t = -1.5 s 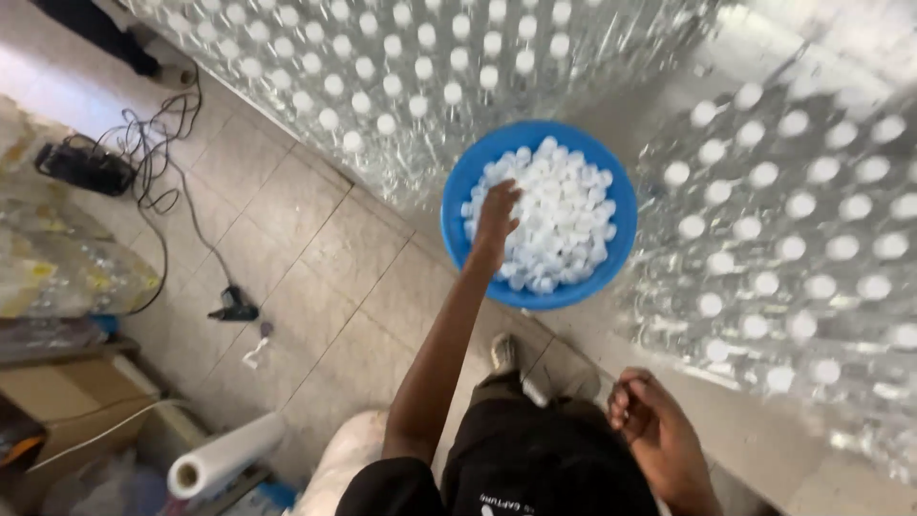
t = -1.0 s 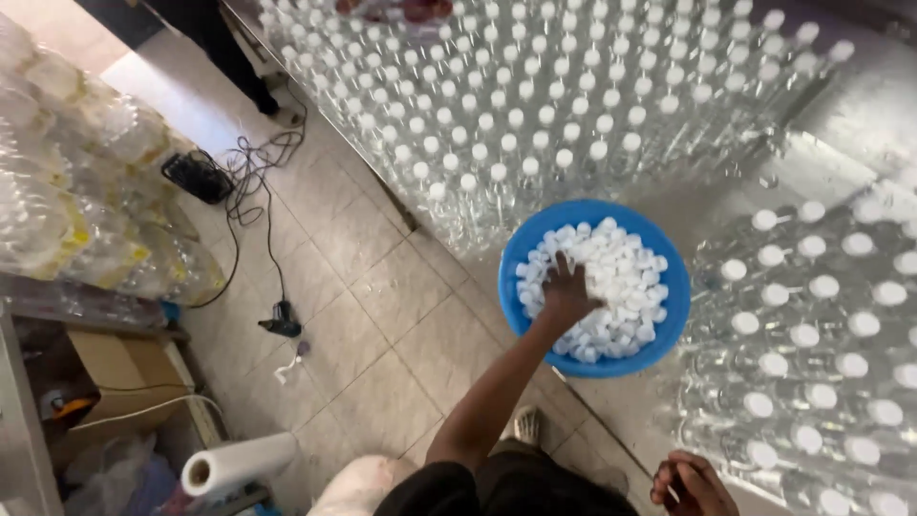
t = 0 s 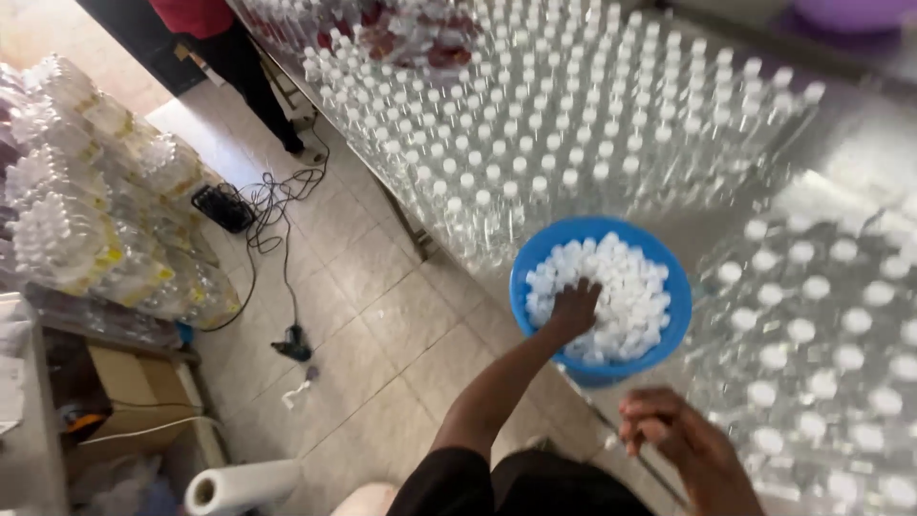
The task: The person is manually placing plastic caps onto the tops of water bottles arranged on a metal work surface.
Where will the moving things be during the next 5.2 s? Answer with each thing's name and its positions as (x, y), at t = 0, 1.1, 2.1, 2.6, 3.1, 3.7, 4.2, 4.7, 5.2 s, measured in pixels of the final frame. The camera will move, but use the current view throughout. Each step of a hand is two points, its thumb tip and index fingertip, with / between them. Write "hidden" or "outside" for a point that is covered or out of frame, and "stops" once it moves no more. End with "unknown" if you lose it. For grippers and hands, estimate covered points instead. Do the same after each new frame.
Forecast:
handful of white caps: hidden (564, 291) (502, 224) (310, 374) (361, 398) (513, 433) (514, 417) (707, 445) (758, 486)
white bottle cap: hidden hidden (774, 454) hidden hidden outside outside outside outside
left hand: (592, 310)/(598, 283) (562, 269)/(563, 264) (497, 194)/(499, 189) (296, 355)/(296, 352) (350, 378)/(352, 373) (518, 405)/(514, 394) (508, 385)/(514, 368) (731, 426)/(737, 418) (827, 490)/(834, 488)
right hand: (657, 410)/(629, 405) (629, 354)/(620, 341) (720, 452)/(719, 423) unknown

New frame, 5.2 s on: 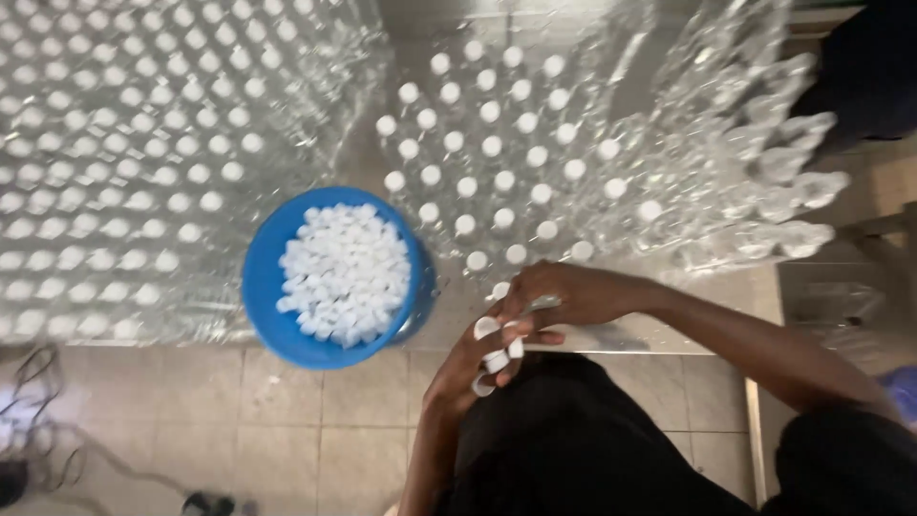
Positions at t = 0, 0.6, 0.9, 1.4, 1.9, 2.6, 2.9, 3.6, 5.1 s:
handful of white caps: (496, 354) (497, 333) (503, 332) (528, 269) (506, 295) (476, 329) (487, 320) (548, 258) (604, 282)
white bottle cap: hidden hidden hidden hidden (548, 257) (586, 84) (583, 87) (596, 76) (596, 76)
white bottle cap: hidden hidden hidden hidden hidden hidden hidden (579, 176) (596, 36)
left hand: (524, 323)/(540, 301) (513, 304)/(506, 311) (516, 303)/(510, 311) (560, 251)/(551, 268) (549, 268)/(541, 260) (472, 294)/(480, 292) (488, 286)/(490, 280) (561, 220)/(555, 209) (612, 232)/(607, 254)
right hand: (516, 337)/(504, 330) (584, 125)/(585, 109) (588, 117)/(583, 119) (592, 113)/(584, 110) (550, 272)/(547, 246) (590, 72)/(579, 76) (589, 75)/(579, 77) (584, 197)/(563, 177) (622, 261)/(603, 249)

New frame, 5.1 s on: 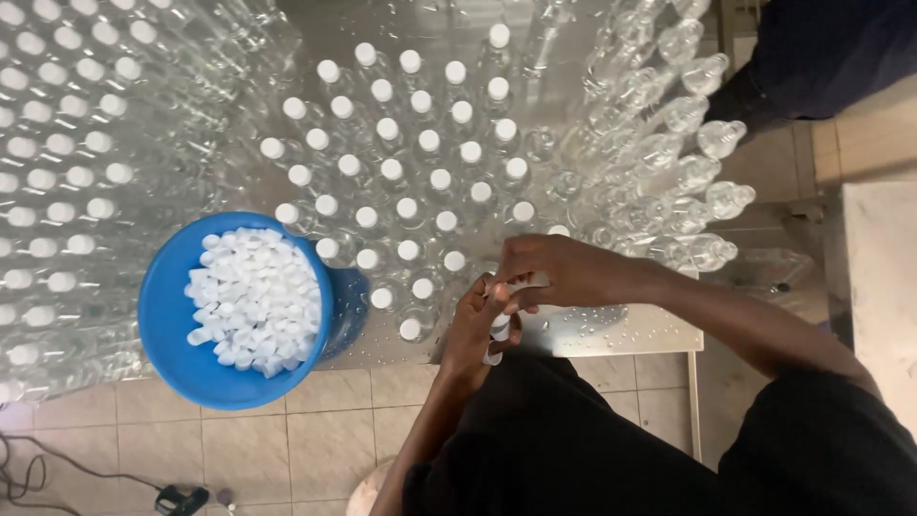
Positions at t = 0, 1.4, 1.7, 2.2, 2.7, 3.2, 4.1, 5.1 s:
handful of white caps: (499, 328) (537, 316) (530, 329) (519, 339) (513, 322) (520, 333) (525, 325) (540, 343)
white bottle cap: hidden (558, 284) (567, 217) (567, 177) (567, 176) (578, 176) stops
white bottle cap: hidden hidden hidden (525, 321) (517, 301) (523, 311) (534, 302) (624, 192)
left hand: (503, 279)/(506, 293) (550, 266)/(562, 277) (548, 287)/(551, 269) (524, 305)/(534, 284) (510, 285)/(540, 271) (518, 301)/(545, 285) (532, 293)/(548, 279) (539, 269)/(562, 279)
right hand: (512, 312)/(497, 294) (566, 304)/(552, 273) (569, 230)/(557, 218) (569, 187)/(562, 175) (563, 182)/(560, 171) (581, 171)/(569, 168) (571, 171)/(561, 171) (613, 209)/(613, 184)

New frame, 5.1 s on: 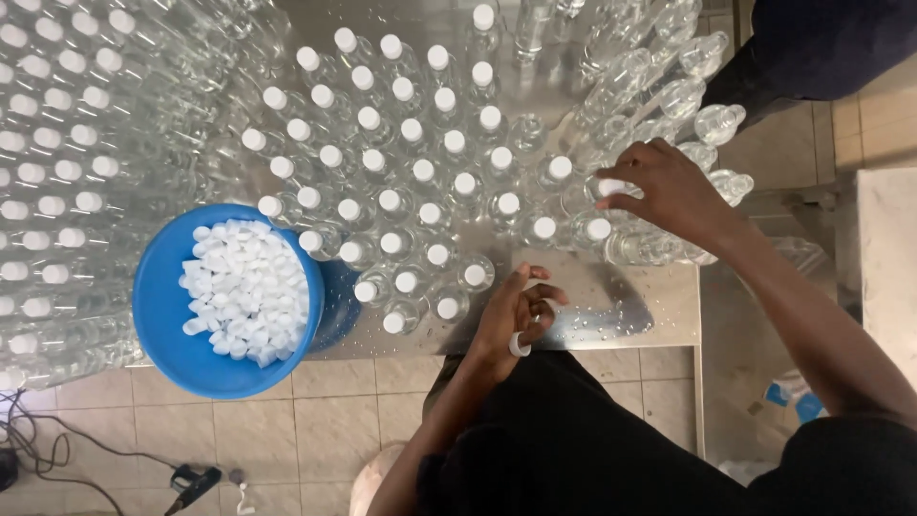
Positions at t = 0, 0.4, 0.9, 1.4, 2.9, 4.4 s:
blue plastic bowl of caps: (228, 300) (228, 300) (228, 300) (228, 300) (121, 384) outside
handful of white caps: (521, 341) (514, 337) (525, 293) hidden hidden hidden
white bottle cap: (612, 186) (614, 179) (622, 168) hidden hidden hidden
left hand: (522, 266)/(545, 275) (511, 269)/(529, 280) (531, 298)/(508, 262) (506, 282)/(474, 245) (204, 435)/(208, 422) (280, 322)/(225, 265)
right hand: (601, 204)/(601, 177) (617, 183)/(599, 178) (621, 169)/(613, 156) (534, 246)/(518, 212) unknown

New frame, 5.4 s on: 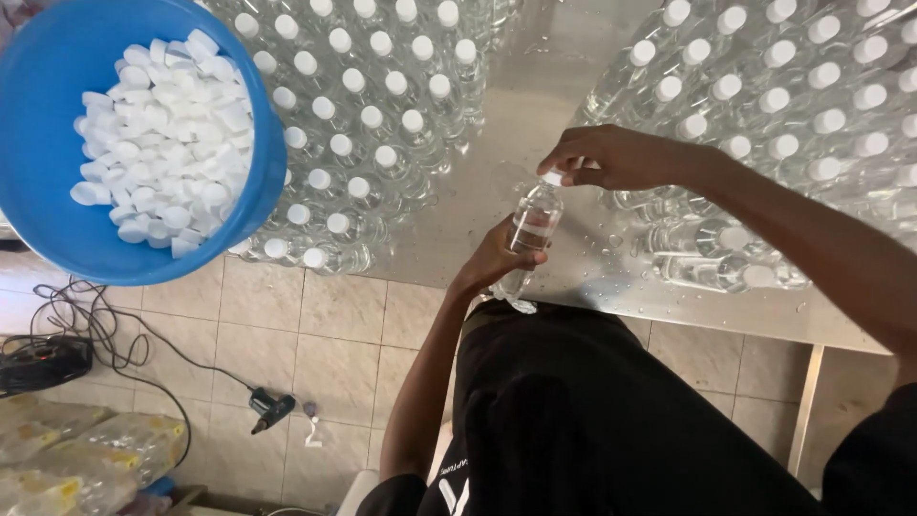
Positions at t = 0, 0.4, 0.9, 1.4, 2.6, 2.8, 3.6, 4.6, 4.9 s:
clear water bottle with white cap: (530, 236) (513, 275) (535, 208) (501, 69) (489, 53) stops
clear water bottle with white cap: hidden hidden hidden hidden (547, 171) (534, 187) (553, 216) (546, 88) (540, 14)
left hand: (551, 255)/(544, 224) (511, 290)/(551, 281) (542, 234)/(524, 189) (544, 190)/(513, 146) (570, 192)/(545, 175) (554, 198)/(537, 189) (564, 252)/(561, 219) (555, 147)/(510, 93) (560, 194)/(518, 151)
right hand: (561, 180)/(549, 170) (564, 241)/(563, 209) (564, 160)/(598, 196) (486, 47)/(503, 35) (573, 96)/(582, 72) (592, 121)/(596, 103) (580, 163)/(586, 163) (547, 63)/(555, 67) (512, 4)/outside

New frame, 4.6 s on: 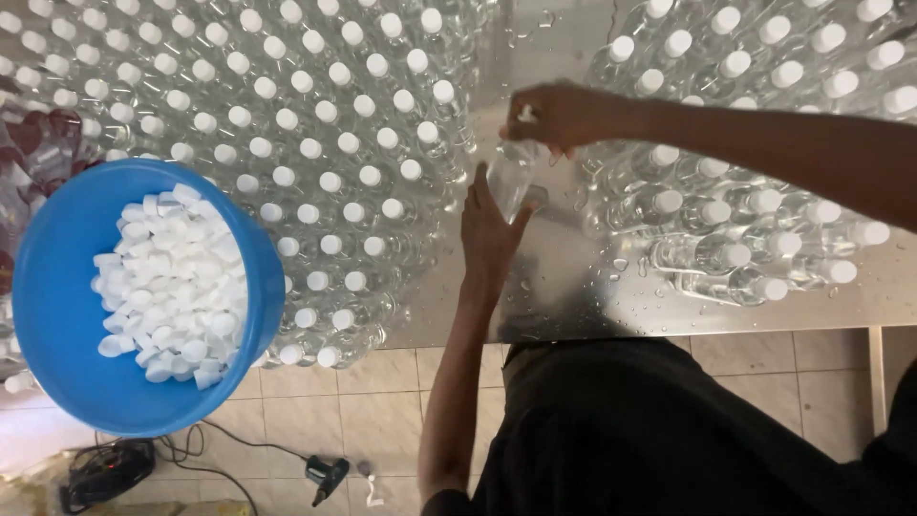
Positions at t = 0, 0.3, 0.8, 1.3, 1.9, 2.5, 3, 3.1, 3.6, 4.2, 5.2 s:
clear water bottle with white cap: (512, 169) (493, 93) (480, 97) (467, 100) stops
clear water bottle with white cap: hidden hidden hidden (540, 209) (528, 258) (549, 283) (548, 339) (540, 298) (523, 118) hidden (484, 58)
clear water bottle with white cap: hidden hidden hidden hidden hidden hidden hidden hidden hidden (608, 161) (547, 246)
left hand: (536, 211)/(482, 168) (552, 252)/(503, 215) (543, 281)/(512, 252) (572, 246)/(516, 191) (546, 255)/(534, 237) (565, 327)/(565, 269) (539, 361)/(569, 337) (564, 325)/(556, 274) (550, 206)/(490, 158) (545, 276)/(511, 239) (583, 294)/(516, 227)
right hand: (510, 137)/(520, 134) (467, 82)/(482, 64) (577, 74)/(606, 54) (551, 186)/(544, 153) (557, 187)/(542, 179) (554, 219)/(602, 228) (592, 289)/(589, 270) (568, 223)/(593, 233) (502, 94)/(520, 81) (540, 22)/(565, 4) (552, 237)/(550, 214)

